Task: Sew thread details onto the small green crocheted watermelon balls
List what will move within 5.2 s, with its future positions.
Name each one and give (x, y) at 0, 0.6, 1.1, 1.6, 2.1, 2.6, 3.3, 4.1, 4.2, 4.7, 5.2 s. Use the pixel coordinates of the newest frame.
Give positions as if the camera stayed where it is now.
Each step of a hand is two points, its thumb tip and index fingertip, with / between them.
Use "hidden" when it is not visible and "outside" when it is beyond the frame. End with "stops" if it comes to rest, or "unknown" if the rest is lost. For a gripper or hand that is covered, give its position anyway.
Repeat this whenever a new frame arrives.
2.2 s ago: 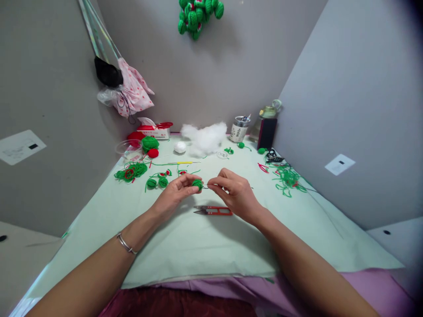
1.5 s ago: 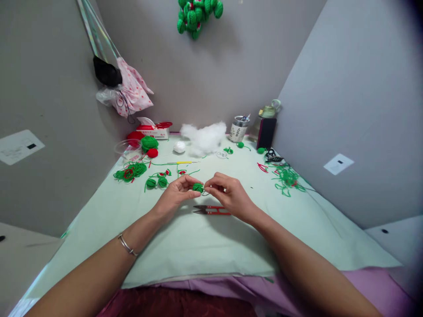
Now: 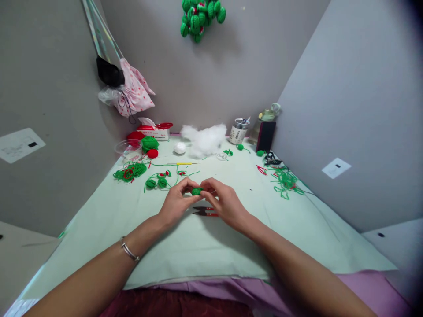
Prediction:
needle with black thread: (201, 190) (239, 173) (206, 188) (204, 191) (204, 191) (204, 192) (203, 190) (205, 192) (205, 192) (206, 196) (205, 196)
right hand: (204, 192)/(201, 191) (251, 156)/(249, 163) (211, 187)/(207, 189) (211, 190)/(207, 193) (206, 190)/(204, 192) (206, 192)/(205, 192) (208, 190)/(203, 190) (210, 191)/(206, 192) (210, 192)/(207, 194) (205, 193)/(207, 194) (205, 194)/(207, 195)

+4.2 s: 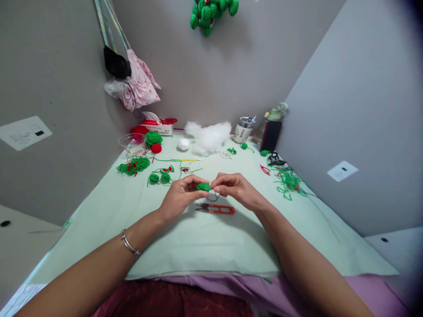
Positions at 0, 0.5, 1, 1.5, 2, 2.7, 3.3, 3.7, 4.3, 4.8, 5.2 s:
small green crocheted ball: (204, 187) (204, 189) (203, 188) (204, 188) (206, 194) (215, 204) (209, 190) (210, 187) (203, 182) (197, 181) (200, 183)
red thread snips: (216, 209) (216, 209) (216, 209) (216, 209) (216, 209) (216, 209) (216, 209) (216, 209) (216, 209) (224, 188) (211, 182)
needle with black thread: (211, 188) (212, 192) (211, 193) (211, 193) (210, 195) (231, 187) (222, 184) (227, 180) (218, 174) stops
left hand: (211, 194)/(208, 185) (211, 195)/(209, 187) (211, 195)/(208, 188) (210, 194)/(206, 188) (211, 200)/(208, 195) (215, 201)/(221, 192) (207, 190)/(214, 188) (205, 186)/(213, 184) (200, 181)/(205, 178) (201, 186)/(202, 171) (204, 190)/(206, 172)
right hand: (215, 189)/(212, 191) (209, 190)/(211, 191) (210, 190)/(211, 192) (210, 190)/(207, 183) (208, 191)/(205, 193) (231, 164)/(235, 171) (223, 171)/(223, 174) (226, 168)/(225, 170) (224, 185)/(226, 183) (223, 184)/(219, 192) (212, 185)/(210, 191)

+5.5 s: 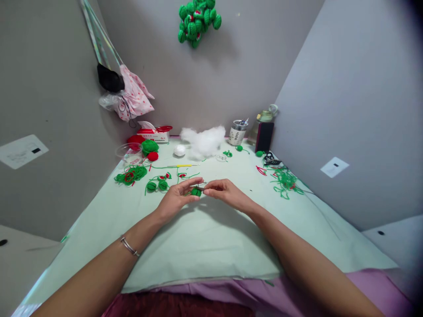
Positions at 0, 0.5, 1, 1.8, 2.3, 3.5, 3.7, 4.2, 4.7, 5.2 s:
small green crocheted ball: (196, 192) (183, 187) (180, 198) (180, 198) (180, 198) (180, 198) (180, 198) (180, 198) hidden hidden
red thread snips: (202, 188) (206, 205) stops
needle with black thread: (212, 179) (212, 179) (208, 180) (216, 169) (224, 174) (201, 188) (201, 187) (200, 193) (199, 192) (197, 190)
green and red crocheted watermelon piece: (168, 175) (168, 175) hidden hidden (167, 175) (189, 177) (191, 181) (193, 186) stops
left hand: (202, 197)/(203, 179) (189, 194)/(195, 177) (179, 179)/(182, 178) (181, 179)/(181, 182) (170, 174)/(170, 172) (189, 176)/(188, 174) (191, 180)/(191, 178) (194, 182)/(195, 182) (197, 186)/(197, 187) (194, 184)/(195, 185)
right hand: (204, 191)/(204, 196) (214, 185)/(211, 188) (216, 181)/(213, 184) (226, 164)/(223, 164) (225, 164)/(222, 166) (205, 186)/(201, 188) (204, 188)/(200, 190) (203, 192)/(199, 196) (202, 193)/(199, 197) (203, 191)/(198, 193)

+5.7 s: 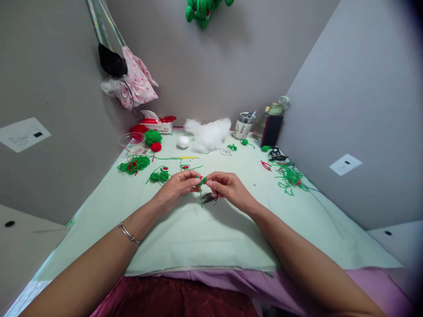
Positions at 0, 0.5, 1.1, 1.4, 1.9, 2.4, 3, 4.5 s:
needle with black thread: (206, 181) (205, 186) (219, 181) (233, 168) (236, 166) (238, 165) (240, 163) (205, 183)
green and red crocheted watermelon piece: (202, 181) (204, 184) (205, 193) (202, 193) (202, 193) (202, 193) (200, 187) (198, 182)
left hand: (202, 179)/(202, 179) (204, 183)/(203, 185) (207, 190)/(206, 192) (206, 190)/(202, 192) (205, 190)/(201, 192) (205, 191)/(202, 192) (204, 188)/(198, 186) (204, 186)/(199, 181)
right hand: (207, 182)/(204, 185) (208, 181)/(203, 182) (224, 163)/(226, 169) (239, 153)/(243, 158) (243, 152)/(246, 156) (245, 151)/(248, 157) (245, 151)/(247, 154) (204, 185)/(205, 190)

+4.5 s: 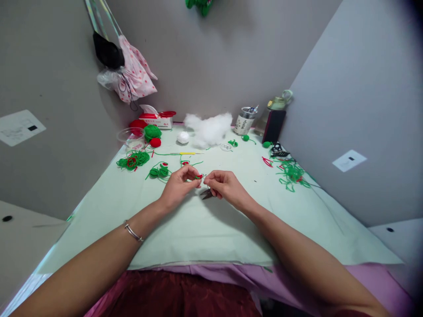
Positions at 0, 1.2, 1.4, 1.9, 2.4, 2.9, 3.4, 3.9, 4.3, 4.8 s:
needle with black thread: (205, 179) (211, 180) (216, 170) (234, 168) (239, 165) (208, 181) (214, 176) (210, 177) stops
left hand: (204, 181)/(199, 177) (208, 185)/(207, 181) (209, 185)/(207, 182) (206, 184)/(207, 178) (205, 181)/(206, 177) (201, 171)/(205, 181) (203, 175)/(201, 178) (201, 173)/(198, 176) stops
right hand: (204, 181)/(205, 186) (210, 174)/(210, 179) (219, 164)/(220, 168) (238, 153)/(242, 157) (243, 153)/(246, 157) (207, 181)/(201, 176) (213, 170)/(215, 173) (213, 175)/(212, 179) stops

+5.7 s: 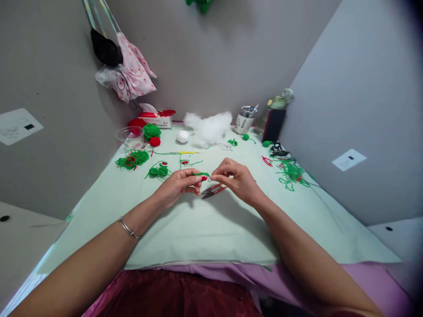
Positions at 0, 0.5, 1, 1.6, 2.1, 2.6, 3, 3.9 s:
left hand: (203, 177)/(203, 181) (204, 176)/(204, 176) (202, 174)/(201, 173) (205, 179)/(198, 182) (202, 178)/(197, 179) (199, 173)/(197, 170) (201, 175)/(197, 172) (201, 171)/(202, 173)
right hand: (212, 177)/(212, 180) (211, 176)/(210, 179) (213, 176)/(210, 177) (206, 180)/(204, 182) (212, 171)/(214, 178) (213, 178)/(213, 181) (212, 177)/(208, 181) (209, 173)/(211, 178)

